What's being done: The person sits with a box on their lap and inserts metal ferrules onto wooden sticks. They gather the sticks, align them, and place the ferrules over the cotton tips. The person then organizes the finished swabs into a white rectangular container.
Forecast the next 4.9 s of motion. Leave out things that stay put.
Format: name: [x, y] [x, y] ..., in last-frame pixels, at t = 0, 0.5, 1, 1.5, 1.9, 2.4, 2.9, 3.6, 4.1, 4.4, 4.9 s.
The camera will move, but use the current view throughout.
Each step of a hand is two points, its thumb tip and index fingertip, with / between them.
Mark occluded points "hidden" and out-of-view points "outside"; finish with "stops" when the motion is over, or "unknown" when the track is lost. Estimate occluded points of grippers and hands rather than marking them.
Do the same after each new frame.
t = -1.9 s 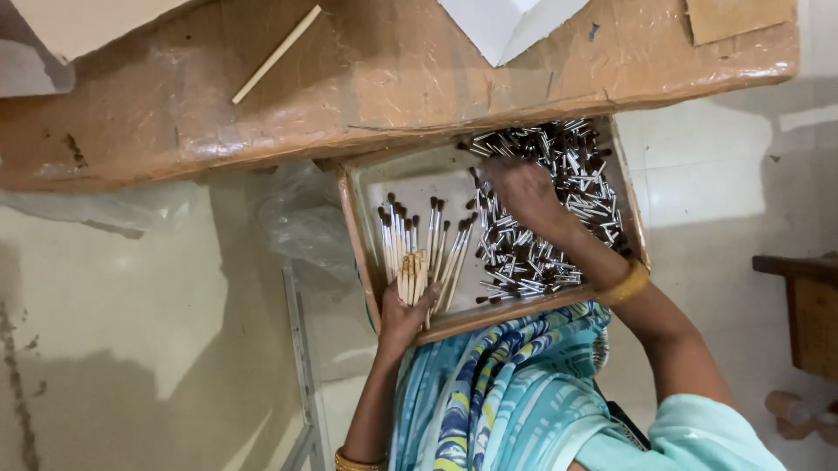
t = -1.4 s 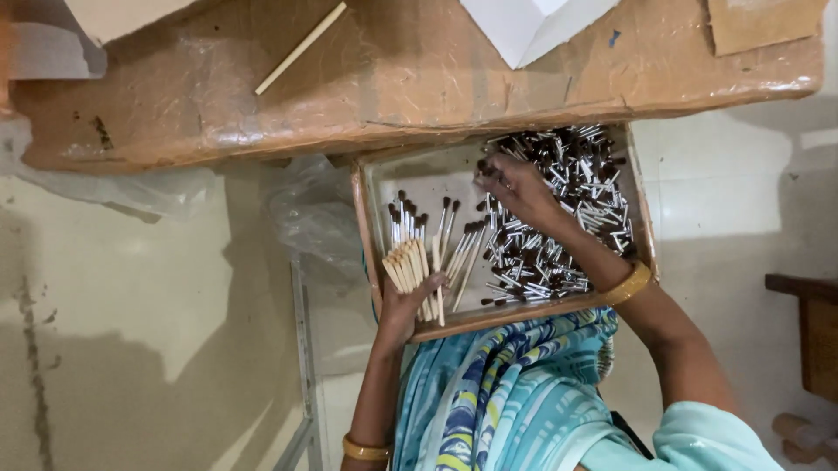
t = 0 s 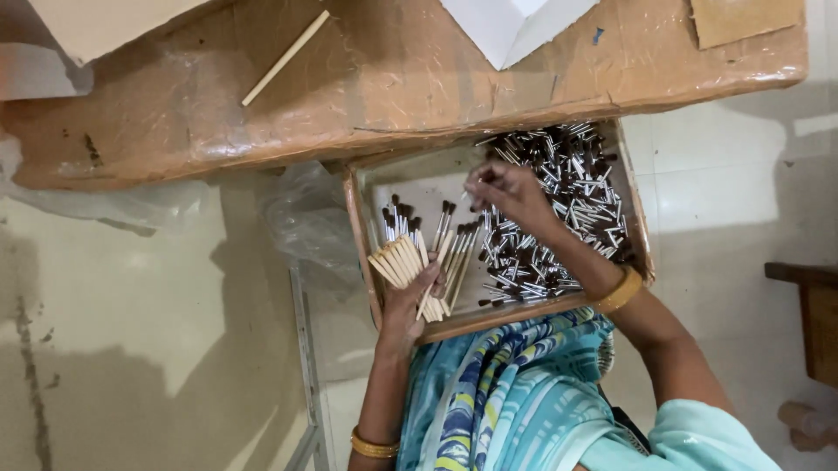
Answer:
bundle of wooden sticks: [407, 272] [417, 270] [422, 279] [414, 275] [423, 274] [420, 278] [415, 269] [445, 285] [408, 273] [413, 267] [439, 275]
metal ferrule with dark tip: [469, 190] [470, 231] hidden hidden hidden hidden hidden hidden hidden hidden hidden
metal ferrule with dark tip: hidden hidden hidden [483, 193] [478, 226] hidden hidden hidden hidden hidden hidden
metal ferrule with dark tip: hidden hidden hidden hidden hidden hidden [467, 215] [473, 236] hidden hidden hidden
metal ferrule with dark tip: hidden hidden hidden hidden hidden hidden hidden hidden hidden [471, 214] [474, 238]
left hand: [433, 270]/[433, 255] [449, 267]/[447, 257] [439, 286]/[433, 271] [439, 273]/[441, 260] [450, 274]/[454, 261] [442, 287]/[440, 282] [437, 266]/[440, 254] [448, 288]/[445, 268] [431, 277]/[433, 274] [439, 267]/[441, 253] [455, 275]/[452, 265]
right hand: [472, 186]/[470, 183] [474, 222]/[470, 225] [483, 200]/[483, 197] [478, 195]/[473, 191] [483, 220]/[478, 220] [465, 197]/[484, 204] [472, 203]/[466, 209] [473, 227]/[472, 237] [480, 159]/[469, 140] [477, 201]/[472, 205] [475, 224]/[474, 232]

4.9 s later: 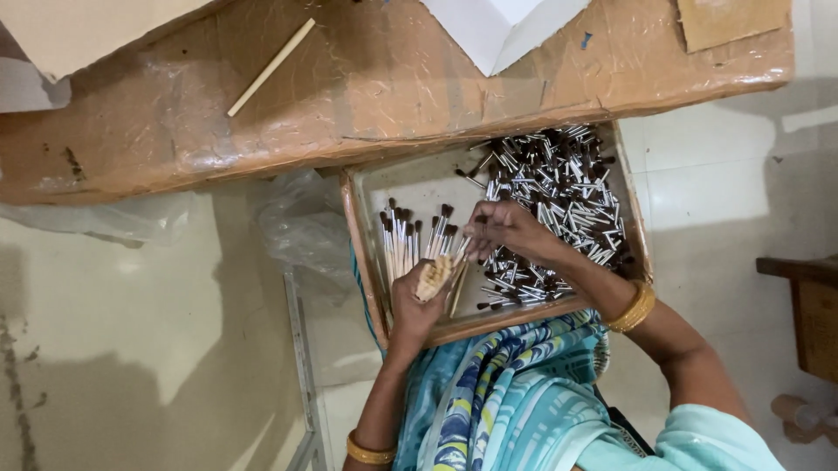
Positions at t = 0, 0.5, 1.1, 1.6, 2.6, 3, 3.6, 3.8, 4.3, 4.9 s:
bundle of wooden sticks: [433, 277] [416, 279] [419, 275] [414, 285] [418, 275] [417, 287] [417, 275] [420, 273] [418, 286] [425, 280]
metal ferrule with dark tip: [465, 175] [469, 181] [467, 230] hidden hidden hidden hidden hidden hidden hidden
metal ferrule with dark tip: hidden hidden [478, 166] [473, 187] [463, 230] hidden hidden hidden hidden hidden
left hand: [449, 277]/[447, 267] [437, 285]/[437, 278] [443, 276]/[445, 264] [434, 282]/[433, 269] [449, 271]/[445, 263] [435, 289]/[433, 279] [440, 273]/[446, 260] [447, 271]/[451, 259] [435, 285]/[432, 275] [448, 273]/[456, 259]
right hand: [469, 225]/[468, 233] [478, 188]/[473, 175] [471, 221]/[467, 223] [492, 186]/[482, 172] [460, 232]/[460, 234] [477, 163]/[474, 145] [474, 214]/[469, 216] [469, 225]/[466, 230] [499, 176]/[501, 183] [484, 211]/[479, 211]

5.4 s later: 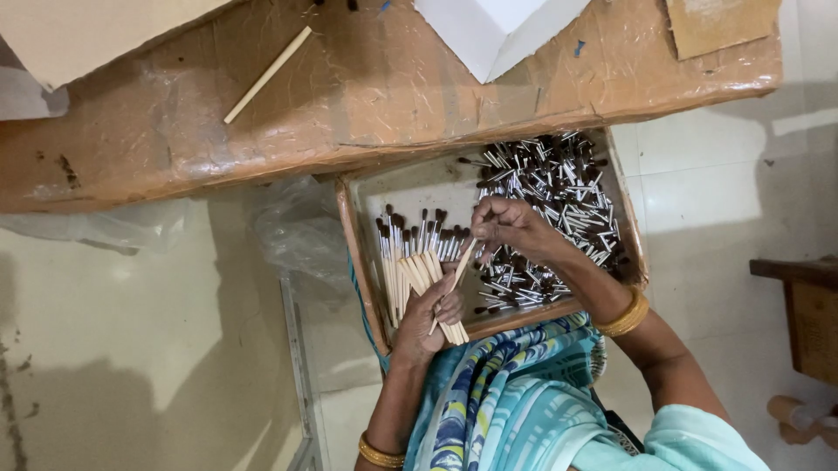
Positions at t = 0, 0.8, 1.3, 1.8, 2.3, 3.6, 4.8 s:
bundle of wooden sticks: [428, 285] [416, 275] [409, 286] [412, 273] stops
metal ferrule with dark tip: [477, 234] [459, 211] hidden hidden hidden hidden hidden
metal ferrule with dark tip: hidden hidden hidden [464, 212] [466, 231] hidden hidden
left hand: [446, 278]/[457, 267] [441, 266]/[439, 256] [428, 291]/[428, 278] [438, 269]/[442, 255] [449, 267]/[450, 261] [442, 269]/[448, 257] [436, 270]/[441, 259]
right hand: [477, 229]/[474, 230] [458, 244]/[456, 240] [475, 174]/[484, 167] [469, 204]/[463, 206] [464, 227]/[462, 230] [471, 219]/[467, 222] [469, 215]/[465, 220]

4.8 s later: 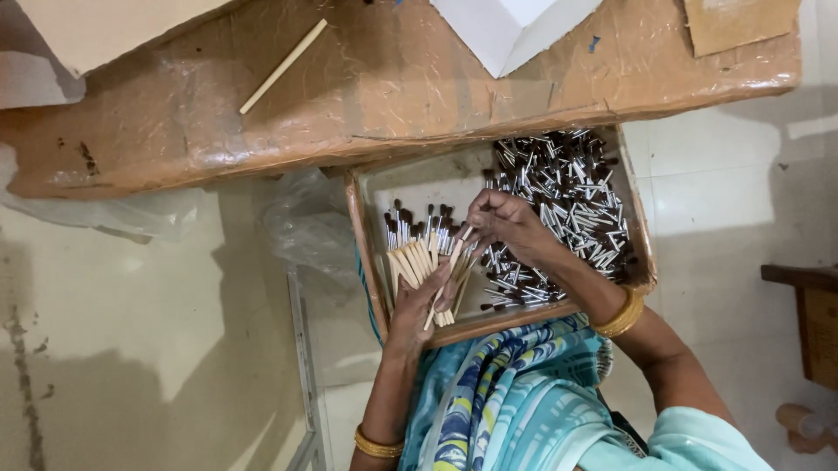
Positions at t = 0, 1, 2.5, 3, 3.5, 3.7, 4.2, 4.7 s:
bundle of wooden sticks: [418, 272] [432, 276] [419, 272] [446, 282] [421, 286] [414, 281] [419, 269] [445, 276]
left hand: [441, 269]/[446, 258] [449, 275]/[459, 263] [442, 266]/[449, 252] [458, 272]/[460, 259] [435, 290]/[430, 276] [429, 284]/[432, 277] [448, 267]/[453, 257] [443, 284]/[442, 262]
right hand: [474, 214]/[470, 219] [472, 236]/[468, 234] [480, 208]/[473, 212] [476, 226]/[476, 229] [460, 175]/[477, 184] [477, 175]/[477, 177] [476, 213]/[475, 217] [464, 226]/[465, 232]

